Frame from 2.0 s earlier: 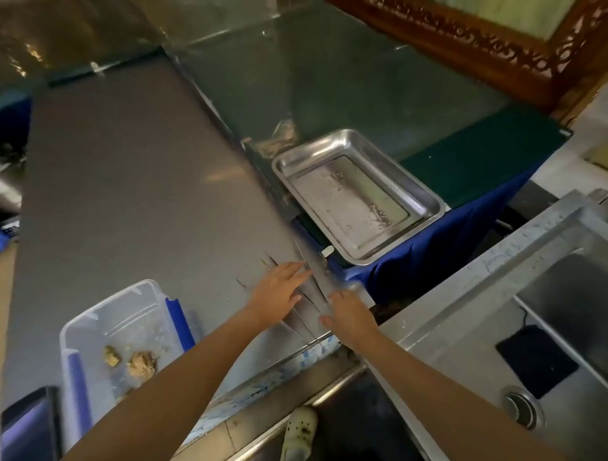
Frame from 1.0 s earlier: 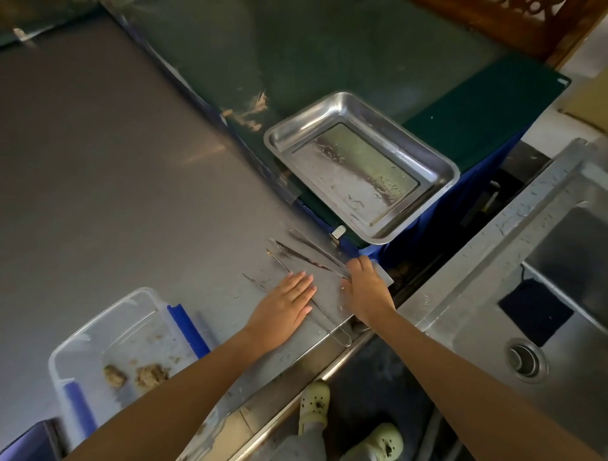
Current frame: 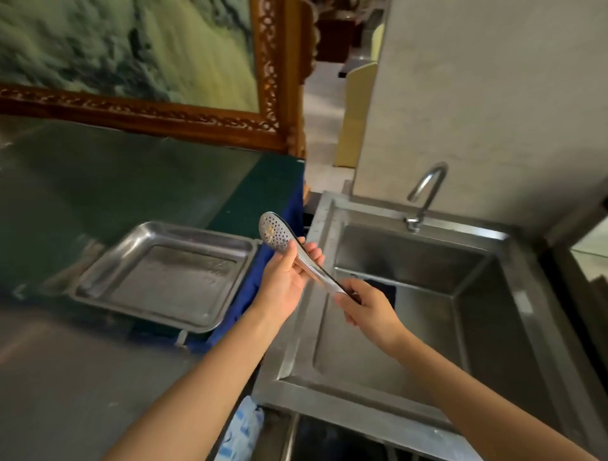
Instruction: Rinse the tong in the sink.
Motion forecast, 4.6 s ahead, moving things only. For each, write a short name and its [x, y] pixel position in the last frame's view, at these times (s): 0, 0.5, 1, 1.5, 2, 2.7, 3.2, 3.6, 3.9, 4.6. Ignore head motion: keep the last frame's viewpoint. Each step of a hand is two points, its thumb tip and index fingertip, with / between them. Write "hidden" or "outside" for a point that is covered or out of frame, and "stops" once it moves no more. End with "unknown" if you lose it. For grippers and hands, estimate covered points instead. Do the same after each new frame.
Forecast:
perforated steel tongs: [310, 263] [395, 254] [395, 255] [391, 263] [390, 265] [389, 268] [395, 262] [392, 257] [387, 256] [382, 243]
left hand: [293, 241]/[304, 242] [386, 221]/[398, 231] [386, 229]/[396, 238] [386, 242]/[394, 250] [386, 245]/[393, 252] [387, 249]/[393, 254] [396, 243]/[402, 251] [394, 238]/[399, 247] [389, 238]/[396, 246] [385, 239]/[387, 242]
right hand: [334, 293]/[337, 302] [437, 248]/[430, 253] [417, 231]/[421, 222] [412, 237]/[408, 221] [408, 228]/[408, 218] [408, 222]/[409, 221] [409, 223]/[409, 218] [398, 227]/[399, 224] [395, 221]/[399, 231] [384, 228]/[384, 223]

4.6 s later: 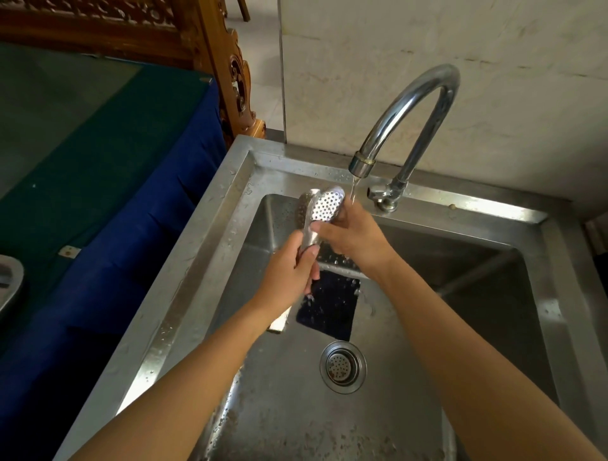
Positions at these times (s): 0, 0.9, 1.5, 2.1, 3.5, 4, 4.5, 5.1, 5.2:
perforated steel tongs: [304, 258] [306, 271] [330, 255] [304, 257] [312, 238] [311, 244] [341, 243] [360, 242] [358, 242]
left hand: [314, 245]/[317, 253] [314, 241]/[323, 265] [345, 186]/[349, 221] [292, 179]/[299, 229] [307, 163]/[303, 217] [293, 164]/[307, 186] [329, 194]/[334, 187] [333, 176]/[367, 181] [344, 186]/[361, 184]
right hand: [313, 222]/[318, 208] [316, 217]/[334, 209] [376, 197]/[377, 183] [352, 195]/[343, 205] [340, 188]/[348, 218] [336, 212]/[338, 186] [374, 220]/[373, 209] [363, 247]/[354, 276] [360, 250]/[353, 279]

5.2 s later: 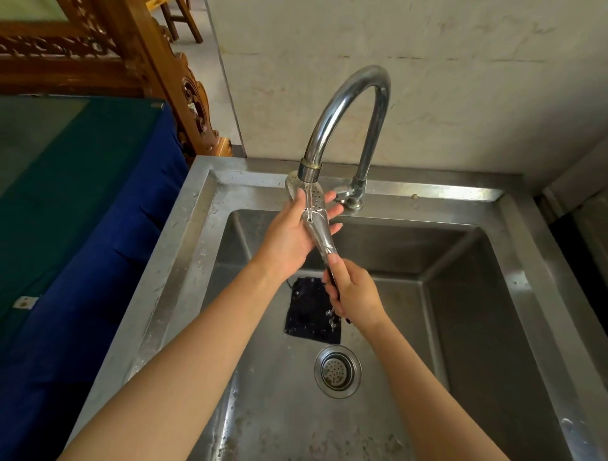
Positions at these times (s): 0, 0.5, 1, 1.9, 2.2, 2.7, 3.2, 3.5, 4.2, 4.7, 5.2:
perforated steel tongs: [325, 245] [322, 274] [325, 272] [330, 275] [324, 268] [333, 255] [291, 254] [266, 215] [271, 204] [281, 202] [287, 216]
left hand: [302, 192]/[320, 188] [300, 194]/[316, 212] [322, 197]/[324, 210] [327, 192]/[322, 220] [316, 214]/[316, 197] [333, 202]/[331, 176] [242, 179]/[269, 189] [215, 156]/[222, 141] [197, 117]/[231, 134] [208, 119]/[236, 131] [258, 181]/[266, 182]
right hand: [328, 253]/[325, 282] [319, 288]/[321, 314] [328, 279]/[325, 313] [329, 284]/[327, 317] [324, 280]/[325, 316] [338, 268]/[332, 308] [299, 287]/[290, 275] [291, 219]/[289, 245] [297, 217]/[286, 238] [331, 233]/[309, 221] [311, 210]/[315, 242]

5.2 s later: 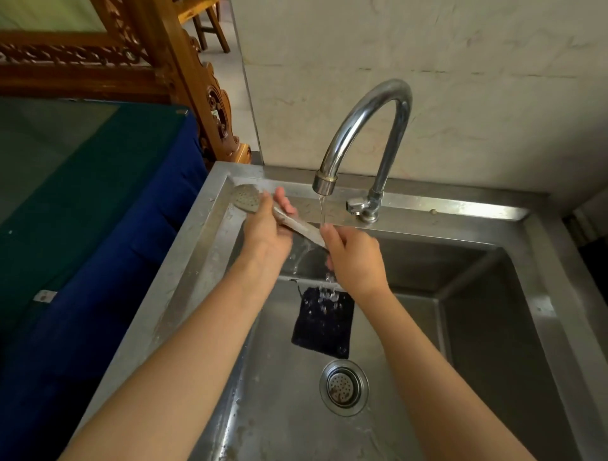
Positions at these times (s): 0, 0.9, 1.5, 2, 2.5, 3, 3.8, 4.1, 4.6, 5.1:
perforated steel tongs: [300, 226] [346, 289] [346, 289] [342, 287] [359, 285] [352, 288] [335, 285] [323, 296] [275, 287] [282, 278]
left hand: [273, 190]/[281, 191] [322, 209]/[331, 217] [336, 228]/[328, 206] [288, 217]/[299, 212] [322, 221]/[322, 221] [332, 212]/[336, 229] [335, 221]/[337, 235] [296, 211]/[315, 254] [247, 212]/[275, 267] [264, 206]/[281, 255]
right hand: [325, 222]/[328, 254] [338, 317]/[342, 351] [333, 323]/[343, 354] [339, 324]/[349, 353] [358, 322]/[357, 354] [340, 324]/[350, 353] [324, 321]/[331, 340] [327, 319]/[315, 339] [297, 215]/[301, 224] [313, 202]/[314, 221]

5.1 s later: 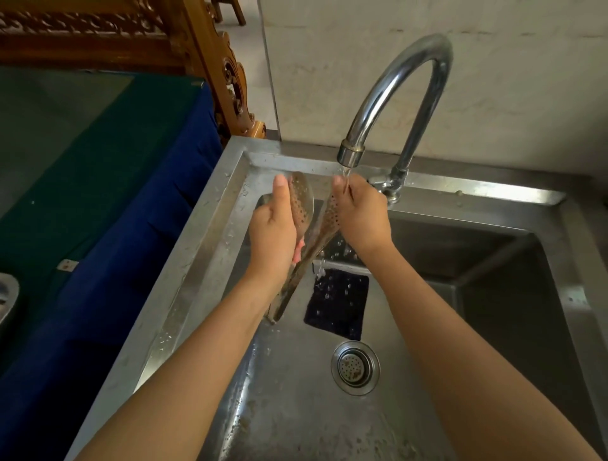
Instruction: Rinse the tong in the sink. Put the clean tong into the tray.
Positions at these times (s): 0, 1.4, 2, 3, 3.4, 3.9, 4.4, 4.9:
perforated steel tongs: [303, 252] [344, 219] [345, 237] [316, 403] [316, 404] [329, 403] stops
left hand: [284, 178]/[300, 231] [340, 160]/[368, 191] [349, 170]/[366, 194] [299, 415]/[302, 382] [304, 428]/[301, 381] [235, 360]/[233, 321] [144, 432]/[135, 373] outside/[101, 422]
right hand: [334, 177]/[334, 198] [342, 252]/[344, 279] [345, 280]/[343, 290] [366, 406]/[361, 391] [349, 416]/[353, 388] [275, 370]/[277, 318] [82, 350]/[92, 278] outside

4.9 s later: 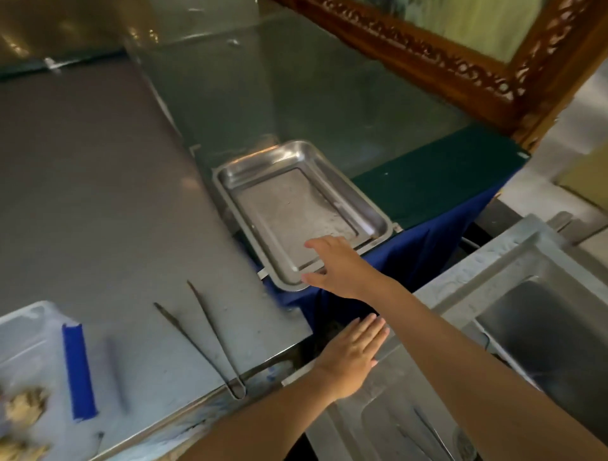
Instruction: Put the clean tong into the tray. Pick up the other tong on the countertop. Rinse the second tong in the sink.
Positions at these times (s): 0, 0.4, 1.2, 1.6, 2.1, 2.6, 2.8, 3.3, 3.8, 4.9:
perforated steel tongs: [207, 342] [207, 342] [207, 342] [207, 344] [265, 279] [544, 327] outside outside outside outside
left hand: [373, 358]/[374, 329] [340, 392]/[342, 358] [245, 401]/[249, 352] [233, 380]/[251, 367] [313, 334]/[324, 324] [516, 333]/[539, 307] outside outside outside outside
right hand: [301, 274]/[304, 240] [261, 301]/[262, 273] [300, 383]/[301, 348] [299, 383]/[307, 361] [331, 336]/[321, 327] outside outside outside outside [599, 427]/[589, 445]

